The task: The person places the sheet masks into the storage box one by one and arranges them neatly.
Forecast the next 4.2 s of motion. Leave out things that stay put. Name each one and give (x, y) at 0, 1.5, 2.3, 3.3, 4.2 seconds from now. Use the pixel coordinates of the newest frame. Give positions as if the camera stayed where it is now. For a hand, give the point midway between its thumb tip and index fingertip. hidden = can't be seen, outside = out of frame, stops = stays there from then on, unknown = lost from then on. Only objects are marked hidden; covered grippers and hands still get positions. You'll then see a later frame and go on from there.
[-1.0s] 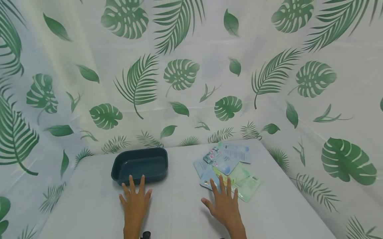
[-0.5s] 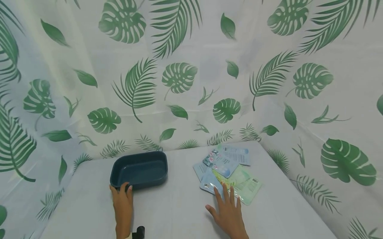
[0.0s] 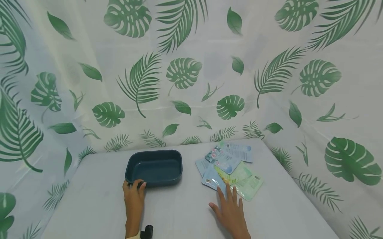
dark teal storage box: (154, 167) (163, 168) stops
blue floral sheet mask packet: (223, 159) (223, 159) (224, 160) (214, 158) (170, 164)
left hand: (151, 182) (150, 176) stops
right hand: (220, 195) (237, 174) (241, 170) (234, 166) (191, 165)

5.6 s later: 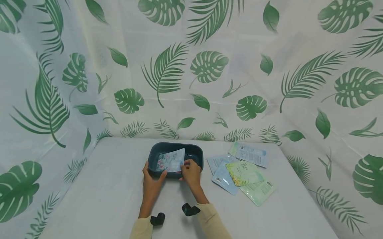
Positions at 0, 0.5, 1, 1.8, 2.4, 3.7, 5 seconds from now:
right hand: (188, 163) (188, 164) (188, 165) (188, 165) (190, 165) (188, 166) (250, 171)

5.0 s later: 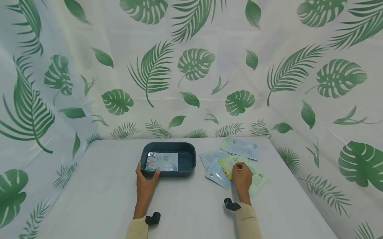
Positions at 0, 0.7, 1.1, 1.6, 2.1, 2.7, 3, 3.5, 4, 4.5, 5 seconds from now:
right hand: (242, 165) (250, 169) (253, 168) (256, 168) (260, 169) (261, 170) (258, 169) (261, 170) (258, 169) (259, 167) (257, 174)

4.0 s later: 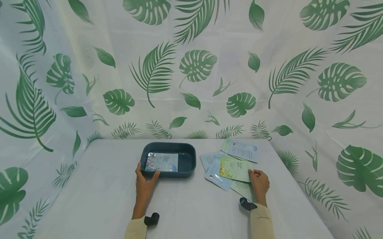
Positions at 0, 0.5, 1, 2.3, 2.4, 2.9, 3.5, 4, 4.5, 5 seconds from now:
green and yellow floral sheet mask packet: (236, 169) (236, 169) (235, 172) (207, 157) (203, 157) (189, 159) (179, 159) (176, 160) (171, 160) (167, 160)
right hand: (258, 171) (259, 170) (257, 176) (229, 159) (224, 158) (209, 157) (196, 156) (193, 157) (189, 158) (186, 157)

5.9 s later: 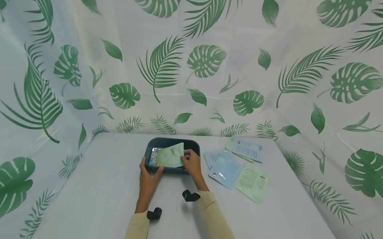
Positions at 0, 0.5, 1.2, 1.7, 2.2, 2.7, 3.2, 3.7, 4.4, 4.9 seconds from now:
right hand: (188, 154) (187, 155) (187, 157) (187, 158) (187, 158) (186, 160) (186, 158) (190, 156) (227, 156) (258, 171)

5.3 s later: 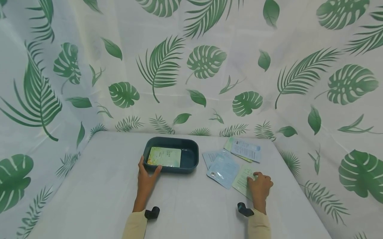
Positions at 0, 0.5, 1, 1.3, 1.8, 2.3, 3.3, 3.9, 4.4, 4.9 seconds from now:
pale green sheet mask packet: (247, 181) (248, 181) (248, 181) (249, 181) (251, 186) (255, 188) (236, 166) (202, 153) (184, 155) (175, 155)
right hand: (258, 176) (259, 176) (260, 174) (261, 176) (266, 180) (275, 183) (252, 162) (218, 148) (197, 150) (190, 151)

